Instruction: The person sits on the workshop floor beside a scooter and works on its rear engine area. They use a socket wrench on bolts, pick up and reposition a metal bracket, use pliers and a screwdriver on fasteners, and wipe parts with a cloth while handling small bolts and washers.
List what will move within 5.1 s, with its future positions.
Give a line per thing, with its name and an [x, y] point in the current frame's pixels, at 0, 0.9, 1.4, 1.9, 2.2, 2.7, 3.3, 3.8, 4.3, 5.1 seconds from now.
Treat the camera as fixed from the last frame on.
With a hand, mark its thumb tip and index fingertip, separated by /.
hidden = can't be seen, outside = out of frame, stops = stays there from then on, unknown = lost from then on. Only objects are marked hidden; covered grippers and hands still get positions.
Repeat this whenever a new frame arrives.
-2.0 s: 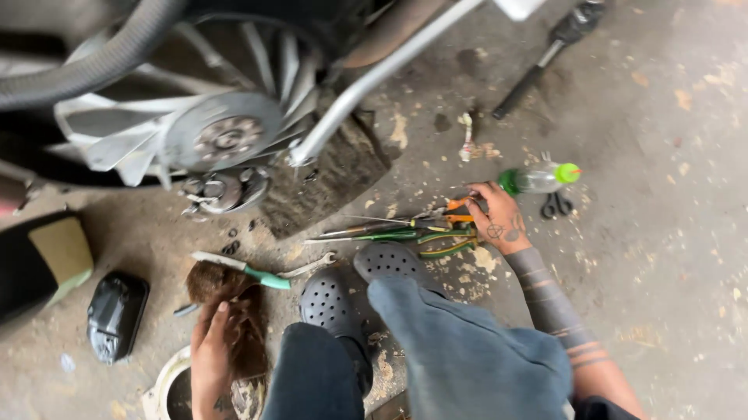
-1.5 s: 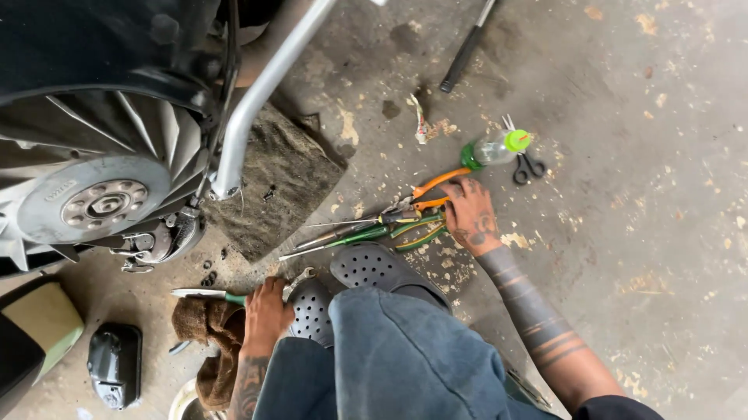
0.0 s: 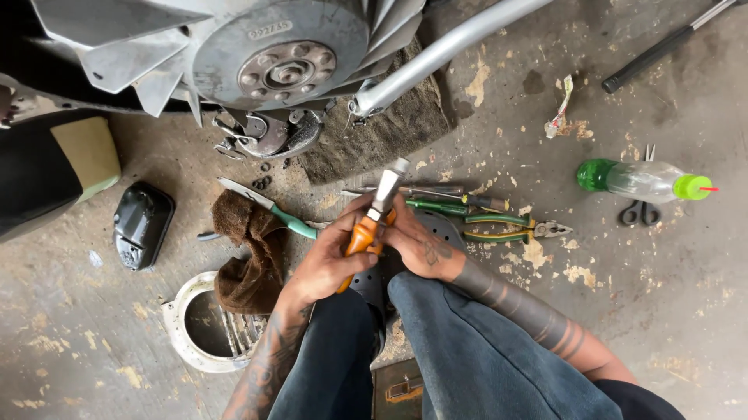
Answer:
orange-handled pliers: [372, 222] [335, 162] [336, 157] [342, 153] [347, 147] [343, 151] [337, 154] [319, 164] [328, 170] [326, 169]
silver open-end wrench: [353, 216] [353, 216] [353, 216] hidden hidden hidden hidden [467, 146] [468, 142] [483, 124]
left hand: [376, 262]/[372, 247] [349, 213]/[336, 166] [338, 195]/[328, 165] [349, 188]/[314, 150] [351, 178]/[333, 130] [354, 181]/[335, 138] [345, 190]/[330, 151] [338, 204]/[320, 158] [347, 196]/[334, 174] [345, 203]/[327, 161]
right hand: [375, 223]/[374, 212] [427, 221]/[428, 192] [426, 218]/[420, 191] [364, 193]/[342, 196] [361, 197]/[350, 185] [348, 218]/[343, 200] [348, 205]/[350, 198] [449, 158]/[435, 135] [443, 148]/[427, 128] [461, 128]/[436, 109]

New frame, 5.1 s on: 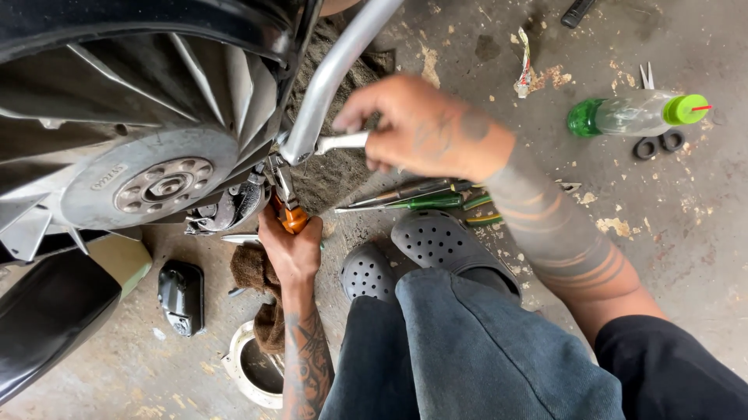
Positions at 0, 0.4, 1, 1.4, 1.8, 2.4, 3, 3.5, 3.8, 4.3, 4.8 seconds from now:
silver open-end wrench: [365, 140] [342, 82] [369, 179] [357, 186] [358, 197] [351, 195] [351, 97] [379, 182] [363, 196] [345, 202] [347, 201]
right hand: [372, 138]/[343, 128] [328, 69]/[326, 62] [382, 191]/[372, 181] [370, 204]/[357, 189] [369, 215]/[357, 205] [356, 222]/[353, 214] [359, 92]/[349, 83] [388, 196]/[388, 185] [372, 212]/[375, 205] [352, 229]/[340, 222] [350, 223]/[349, 225]

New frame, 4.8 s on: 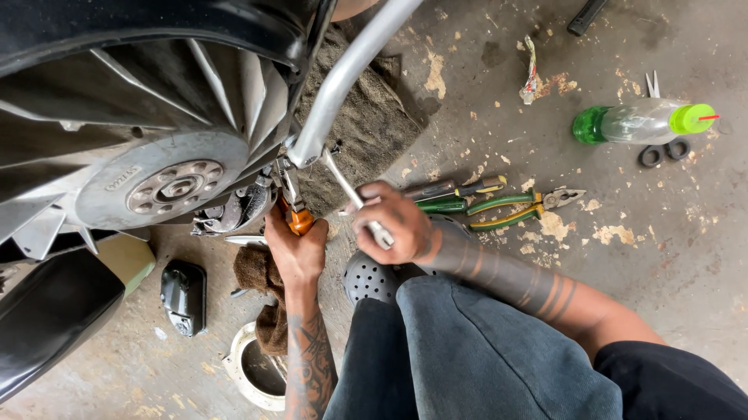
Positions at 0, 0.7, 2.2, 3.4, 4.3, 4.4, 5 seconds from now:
silver open-end wrench: [356, 199] [397, 155] [370, 88] [360, 201] [341, 207] [350, 204] [415, 120]
left hand: [318, 234]/[292, 192] [321, 230]/[297, 188] [325, 224]/[312, 206] [317, 238]/[289, 192] [317, 235]/[294, 193] [318, 234]/[294, 190] [321, 227]/[304, 202]
right hand: [356, 222]/[356, 223] [392, 160]/[389, 148] [367, 79]/[361, 78] [361, 216]/[353, 217] [323, 212]/[332, 213] [329, 205]/[336, 205] [386, 123]/[381, 117]

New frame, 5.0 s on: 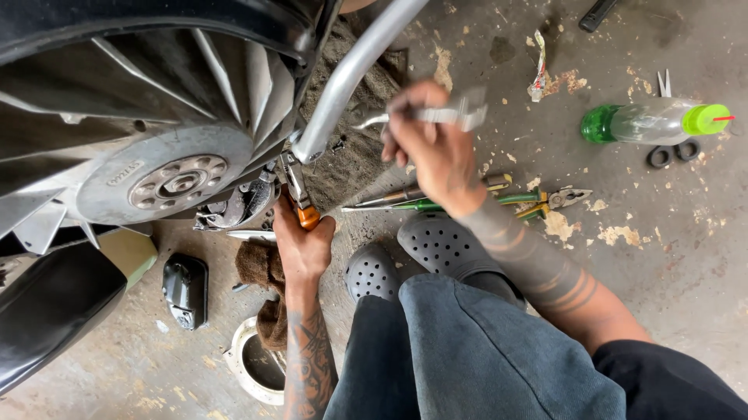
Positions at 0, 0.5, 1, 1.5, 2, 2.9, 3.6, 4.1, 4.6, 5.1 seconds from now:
silver open-end wrench: [421, 115] [364, 198] [353, 202] [371, 99] [387, 184] [373, 118] [384, 202] [371, 197] [366, 97] [408, 151]
left hand: [324, 223]/[307, 198] [321, 227]/[293, 180] [324, 223]/[298, 173] [322, 225]/[307, 193] [320, 228]/[301, 184] [319, 229]/[304, 186] [322, 229]/[301, 184] [321, 227]/[300, 182] [328, 222]/[320, 209] [321, 228]/[299, 181]
right hand: [391, 118]/[386, 112] [356, 210]/[348, 200] [333, 218]/[340, 206] [354, 97]/[345, 118] [369, 182]/[366, 179] [351, 134]/[346, 131] [377, 209]/[360, 194] [361, 203]/[347, 193] [357, 107]/[350, 108] [391, 151]/[376, 141]

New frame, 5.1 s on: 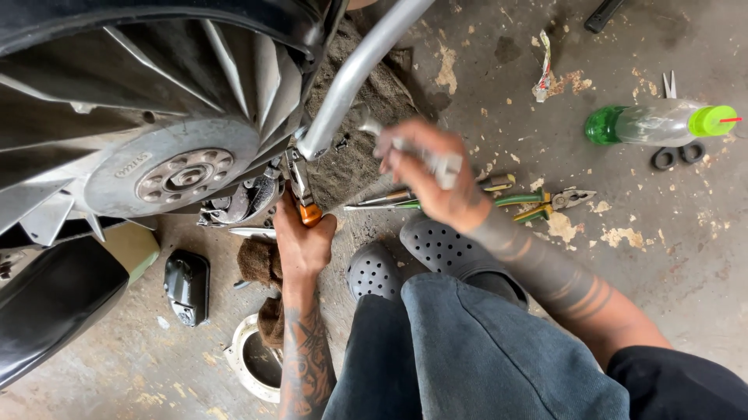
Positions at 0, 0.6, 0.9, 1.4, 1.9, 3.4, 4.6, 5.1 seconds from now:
silver open-end wrench: [409, 149] [371, 192] [374, 108] [419, 141] [377, 194] [408, 138] [366, 73] [428, 89]
left hand: [321, 226]/[300, 179] [320, 229]/[294, 182] [323, 227]/[309, 193] [322, 227]/[301, 181] [322, 226]/[300, 182] [323, 225]/[315, 193] [332, 222]/[327, 212] [335, 223]/[328, 211]
right hand: [392, 150]/[377, 139] [363, 199]/[345, 185] [359, 119]/[349, 113] [406, 137]/[392, 135] [375, 208]/[362, 194] [397, 138]/[382, 134] [353, 80]/[345, 77] [420, 94]/[411, 90]

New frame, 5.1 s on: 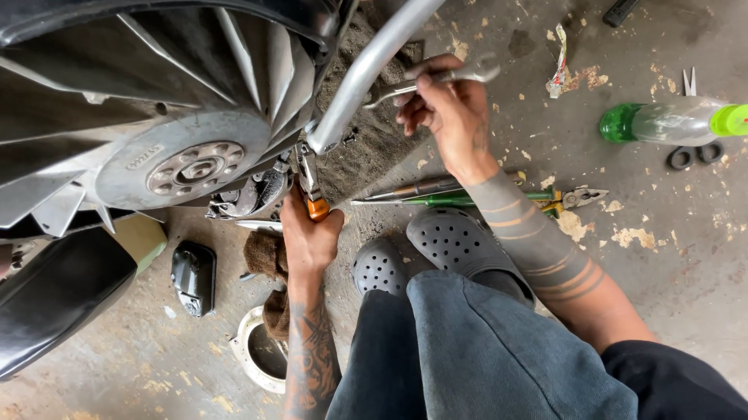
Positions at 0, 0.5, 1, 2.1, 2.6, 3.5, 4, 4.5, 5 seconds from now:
silver open-end wrench: [428, 82] [379, 192] [350, 196] [384, 189] [367, 196] [410, 158] [372, 194] [365, 196] [356, 193]
left hand: [333, 217]/[327, 205] [330, 219]/[317, 193] [328, 218]/[314, 183] [328, 223]/[311, 187] [325, 227]/[295, 177] [324, 228]/[295, 180] [326, 226]/[292, 174] [324, 219]/[298, 173] [325, 217]/[317, 186]
right hand: [419, 87]/[410, 83] [370, 202]/[364, 197] [329, 203]/[339, 195] [379, 197]/[363, 177] [355, 209]/[347, 184] [397, 161]/[373, 148] [367, 209]/[352, 186] [352, 217]/[344, 182] [338, 197]/[331, 169]

